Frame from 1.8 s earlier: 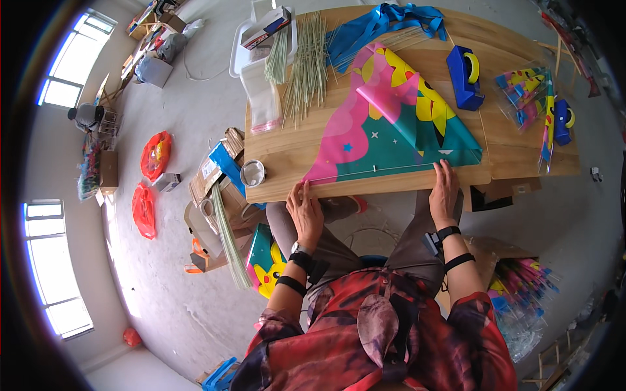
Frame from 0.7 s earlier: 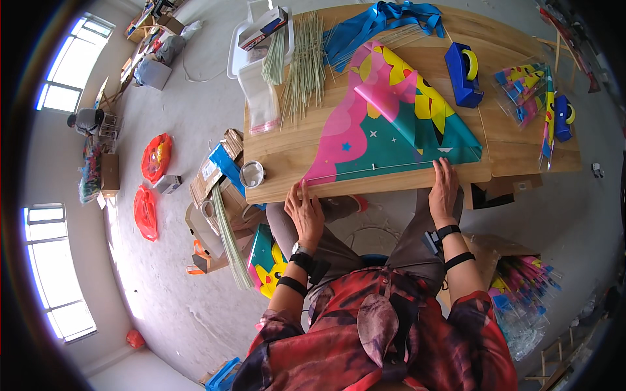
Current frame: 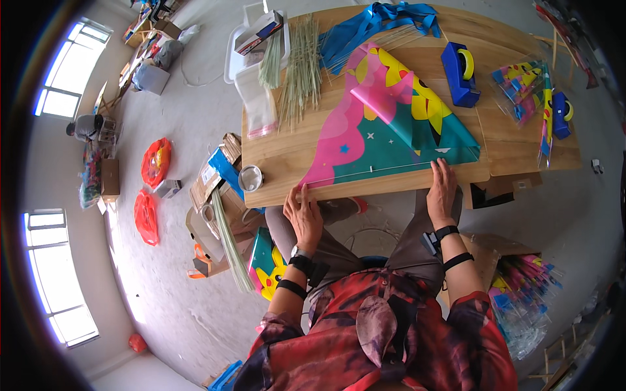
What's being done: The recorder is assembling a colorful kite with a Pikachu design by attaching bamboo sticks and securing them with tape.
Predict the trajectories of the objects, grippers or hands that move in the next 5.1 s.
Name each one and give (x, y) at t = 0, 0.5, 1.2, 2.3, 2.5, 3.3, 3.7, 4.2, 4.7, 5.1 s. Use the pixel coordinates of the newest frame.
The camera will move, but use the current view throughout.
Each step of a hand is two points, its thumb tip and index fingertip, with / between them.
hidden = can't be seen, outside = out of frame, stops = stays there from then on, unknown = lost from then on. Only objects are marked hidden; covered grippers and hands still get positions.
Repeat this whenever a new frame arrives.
long strip of clear tape: hidden hidden hidden hidden hidden (473, 96) (469, 95) (475, 147) (473, 179) (473, 177)
left hand: (313, 202)/(304, 185) (334, 190)/(328, 170) (309, 198)/(300, 181) (310, 200)/(303, 184) (310, 201)/(303, 184) (436, 140)/(437, 131) (457, 99)/(458, 98) (453, 98)/(454, 97) (452, 94)/(454, 97) (461, 96)/(462, 101)
right hand: (437, 180)/(435, 161) (450, 167)/(455, 151) (432, 180)/(436, 164) (432, 177)/(433, 163) (431, 177)/(433, 163) (475, 97)/(477, 94) (468, 87)/(465, 91) (492, 199)/(488, 200) (476, 267)/(477, 269) (468, 263)/(469, 263)

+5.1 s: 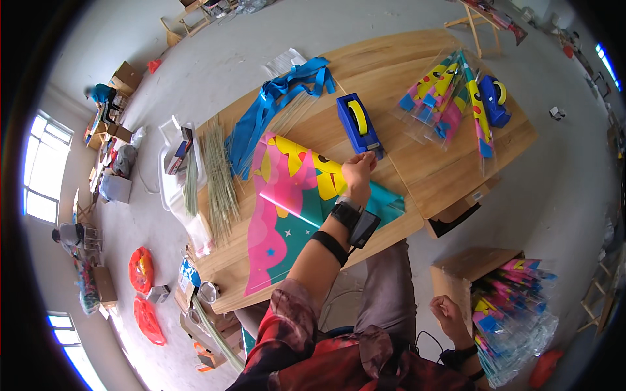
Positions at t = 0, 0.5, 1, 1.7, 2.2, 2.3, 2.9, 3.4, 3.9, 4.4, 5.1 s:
long strip of clear tape: (405, 230) (365, 244) (303, 270) (282, 285) hidden hidden hidden hidden (289, 313) (278, 312) (221, 365)
left hand: (369, 149)/(373, 153) (291, 183)/(292, 182) (237, 294)/(236, 292) (210, 311)/(209, 306) (126, 375)/(134, 383) (125, 378)/(134, 386) (120, 380)/(129, 388) (112, 381)/(117, 387) unknown
right hand: (431, 309)/(432, 308) (429, 298)/(431, 295) (378, 241)/(378, 236) (374, 258)/(377, 255) outside outside outside outside (436, 211)/(435, 214) (426, 205)/(428, 214) (303, 314)/(297, 284)

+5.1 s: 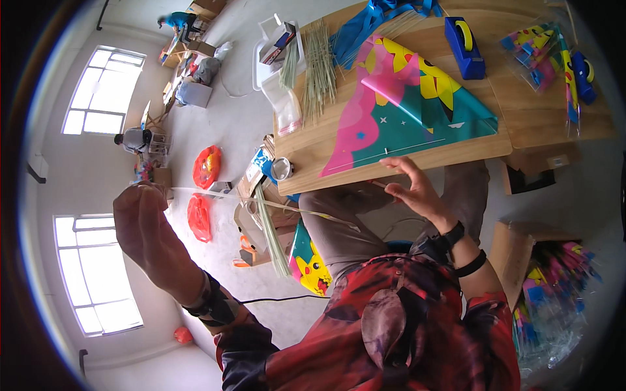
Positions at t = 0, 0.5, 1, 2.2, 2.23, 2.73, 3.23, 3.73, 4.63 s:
long strip of clear tape: (279, 205) (280, 198) (292, 187) (387, 160) (387, 160) (386, 159) (365, 164) (387, 162) (392, 162)
left hand: (142, 201)/(143, 188) (163, 189)/(160, 175) (175, 170)/(173, 159) (322, 179)/(322, 177) (322, 179)/(321, 178) (314, 179)/(316, 178) (313, 179)/(314, 176) (318, 176)/(319, 175) (326, 175)/(328, 177)
right hand: (383, 192)/(385, 161) (392, 196)/(370, 191) (398, 184)/(393, 185) (457, 140)/(459, 141) (458, 139)/(460, 140) (464, 135)/(466, 136) (460, 148)/(465, 150) (461, 138)/(463, 141) (461, 137)/(468, 140)

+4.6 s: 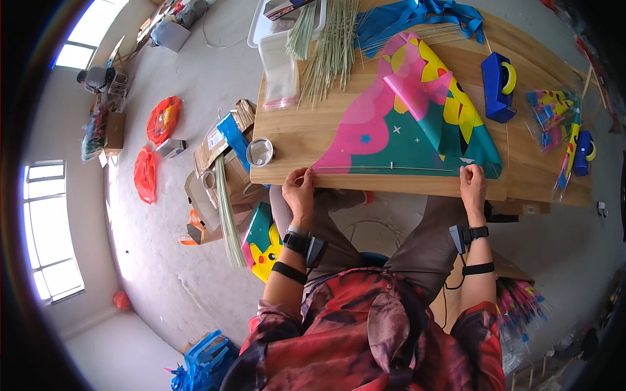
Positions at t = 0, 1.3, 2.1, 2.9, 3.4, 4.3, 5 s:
left hand: (309, 169)/(309, 170) (306, 167)/(304, 169) (305, 170)/(300, 167) (338, 192)/(325, 166) (337, 192)/(325, 166) unknown
right hand: (461, 167)/(466, 172) (459, 168)/(463, 170) (459, 168)/(464, 171) (459, 167)/(464, 171) (458, 168)/(463, 170) (460, 166)/(469, 166) (412, 187)/(406, 170)

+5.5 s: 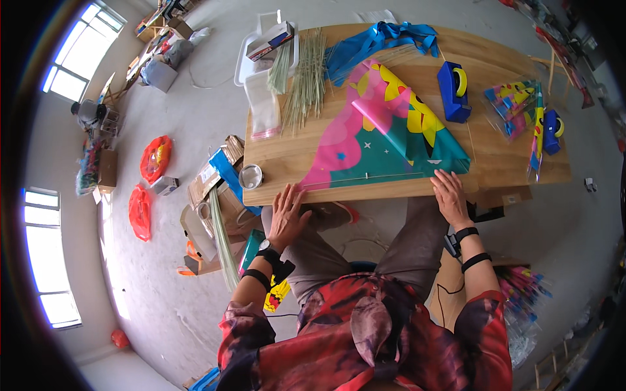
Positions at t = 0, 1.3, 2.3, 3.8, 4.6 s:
left hand: (309, 213)/(306, 188) (305, 212)/(298, 187) (340, 207)/(336, 184) (398, 372)/(375, 388) (415, 359)/(397, 377)
right hand: (434, 189)/(430, 176) (446, 188)/(449, 178) (461, 177)/(458, 175) outside/(436, 367) outside/(439, 363)

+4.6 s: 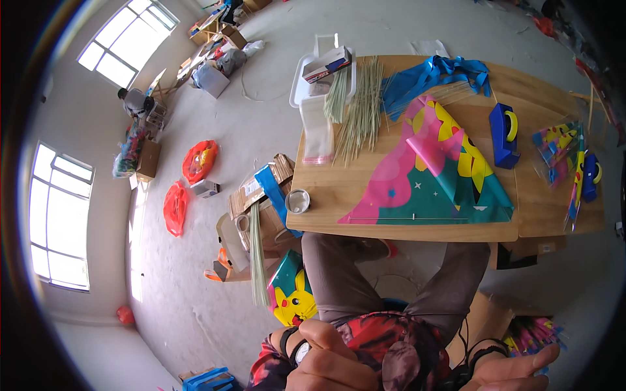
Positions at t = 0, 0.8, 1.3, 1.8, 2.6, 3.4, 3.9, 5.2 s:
left hand: outside (408, 345)/(408, 341) (401, 229)/(405, 232) (414, 247)/(416, 243) (412, 247)/(412, 242) (409, 249)/(413, 240) stops
right hand: outside (478, 217)/(470, 211) (456, 212)/(448, 209) (438, 218)/(429, 218) (429, 221)/(420, 219) (429, 222)/(420, 219) (429, 220)/(421, 218) (422, 211)/(434, 210)

